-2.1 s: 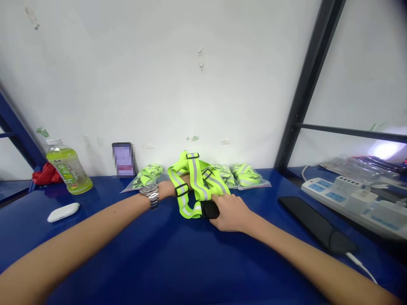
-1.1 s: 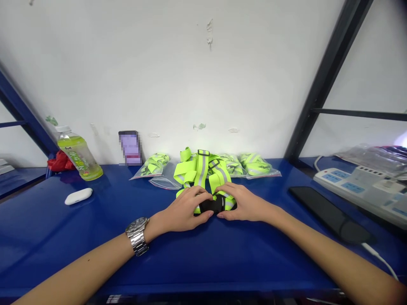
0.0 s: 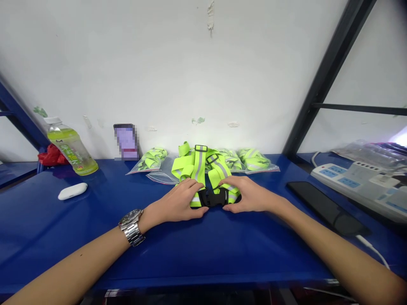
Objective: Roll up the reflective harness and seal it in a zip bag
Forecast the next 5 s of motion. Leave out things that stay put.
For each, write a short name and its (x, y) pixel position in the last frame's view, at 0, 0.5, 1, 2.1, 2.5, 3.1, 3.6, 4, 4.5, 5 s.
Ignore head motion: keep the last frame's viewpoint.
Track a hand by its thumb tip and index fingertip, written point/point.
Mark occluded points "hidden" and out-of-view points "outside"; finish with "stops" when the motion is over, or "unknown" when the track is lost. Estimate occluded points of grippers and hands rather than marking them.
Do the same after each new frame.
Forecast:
neon yellow reflective harness: (205, 175) (206, 174) (206, 175) (208, 167) (209, 160) (206, 165) (209, 165) (206, 165) (201, 175) (199, 177)
left hand: (206, 210)/(207, 190) (205, 207)/(206, 184) (206, 209)/(208, 181) (212, 158)/(216, 164) (205, 142)/(207, 142) (209, 167)/(206, 157) (206, 166)/(211, 160) (200, 163)/(198, 161) (198, 196)/(207, 193) (214, 204)/(215, 202)
right hand: (227, 208)/(219, 185) (233, 201)/(226, 180) (232, 204)/(224, 183) (228, 191)/(222, 169) (207, 189)/(196, 187) (235, 157)/(236, 153) (225, 158)/(222, 162) (225, 165)/(230, 163) (224, 193)/(214, 192) (210, 218)/(211, 208)

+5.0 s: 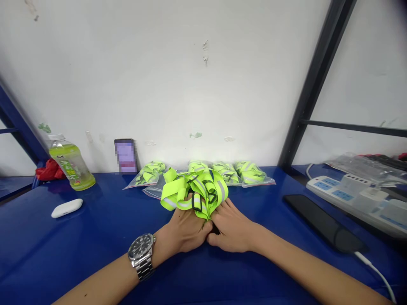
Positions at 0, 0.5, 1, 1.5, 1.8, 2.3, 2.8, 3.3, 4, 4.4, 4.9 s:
neon yellow reflective harness: (196, 191) (195, 196) (195, 199) (194, 199) (195, 199) (195, 195) (198, 205) (200, 206) (200, 207) (198, 204) (201, 208)
left hand: (211, 220)/(212, 218) (206, 223)/(207, 226) (201, 234)/(202, 238) (197, 227)/(201, 227) (199, 233)/(203, 224) (196, 221)/(201, 225) (196, 215)/(195, 216) (213, 248)/(200, 227) (203, 209)/(197, 220) (208, 233)/(199, 230) (194, 217)/(199, 213)
right hand: (208, 236)/(208, 224) (208, 233)/(212, 228) (209, 236)/(209, 225) (213, 224)/(214, 227) (209, 241)/(209, 229) (211, 221)/(212, 222) (208, 211)/(212, 220) (209, 239)/(213, 223) (212, 208)/(215, 211) (214, 227)/(211, 220) (212, 207)/(213, 209)

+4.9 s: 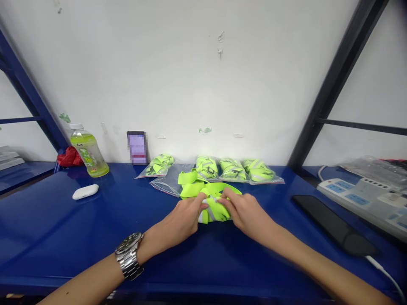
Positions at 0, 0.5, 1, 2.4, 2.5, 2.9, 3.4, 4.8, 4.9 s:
neon yellow reflective harness: (209, 200) (213, 204) (216, 199) (218, 198) (220, 200) (217, 201) (217, 199) (218, 195) (218, 194)
left hand: (203, 207)/(207, 204) (214, 228)/(212, 208) (213, 203)/(209, 208) (216, 209)/(214, 203) (215, 203)/(213, 198) (213, 198)/(212, 183) (222, 214)/(218, 191) (223, 209)/(214, 185) (222, 209)/(215, 180)
right hand: (221, 199)/(221, 202) (222, 191)/(222, 194) (223, 210)/(229, 206) (227, 210)/(228, 209) (225, 202)/(234, 210) (213, 188)/(234, 194) (218, 204)/(221, 194) (218, 190)/(222, 190) (217, 201)/(220, 187)

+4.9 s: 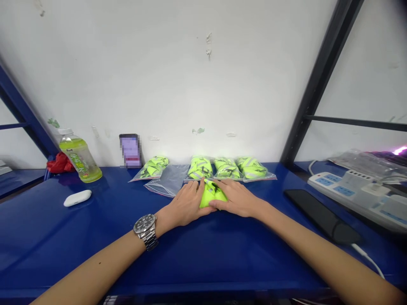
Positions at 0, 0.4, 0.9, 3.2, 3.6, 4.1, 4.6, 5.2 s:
neon yellow reflective harness: (211, 194) (211, 200) (215, 202) (224, 206) (224, 208) (215, 201) (213, 205) (217, 207)
left hand: (215, 209)/(208, 180) (214, 215)/(215, 185) (205, 219)/(214, 188) (228, 223)/(227, 185) (231, 223)/(229, 191) (208, 213)/(215, 186) (212, 209)/(220, 191) (219, 213)/(227, 203)
right hand: (210, 201)/(213, 187) (213, 203)/(215, 197) (224, 201)/(213, 190) (228, 182)/(208, 177) (225, 182)/(207, 177) (224, 174)/(222, 178) (213, 207)/(205, 193) (223, 220)/(214, 196)

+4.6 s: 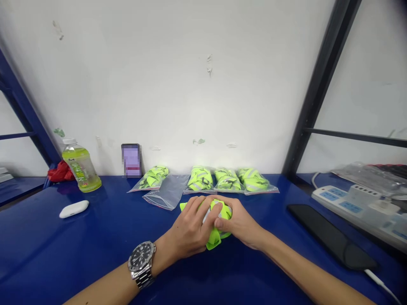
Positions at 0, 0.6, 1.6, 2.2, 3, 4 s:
neon yellow reflective harness: (214, 221) (217, 224) (221, 211) (219, 215) (216, 208) (223, 197)
left hand: (212, 225)/(221, 207) (220, 231)/(228, 220) (219, 233)/(227, 202) (203, 214)/(219, 197) (204, 210)/(218, 189) unknown
right hand: (213, 225)/(205, 208) (224, 240)/(215, 212) (223, 213)/(222, 196) (217, 223)/(216, 199) (212, 213)/(215, 194) (223, 202)/(227, 179)

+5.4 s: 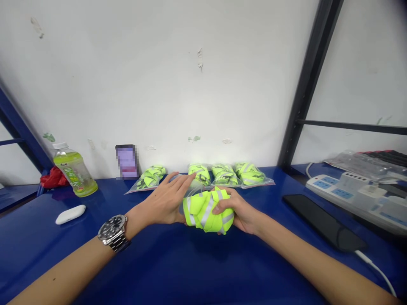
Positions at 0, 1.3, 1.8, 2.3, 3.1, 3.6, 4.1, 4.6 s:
neon yellow reflective harness: (208, 211) (212, 211) (211, 215) (211, 210) (208, 215) (204, 209) (203, 214) (199, 212)
clear zip bag: (189, 193) (178, 194) (173, 203) (167, 201) (169, 207) (172, 206) (170, 205) (177, 205)
left hand: (192, 219)/(199, 181) (201, 221)/(209, 192) (204, 237)/(214, 188) (201, 230)/(206, 190) (213, 227)/(212, 198) (205, 221)/(216, 191) (206, 223)/(220, 202) (210, 222)/(221, 197)
right hand: (216, 212)/(210, 196) (211, 216)/(210, 198) (202, 220)/(207, 213) (212, 213)/(207, 198) (204, 223)/(205, 210) (202, 216)/(208, 217) (206, 215)/(203, 218) (201, 214)/(205, 219)

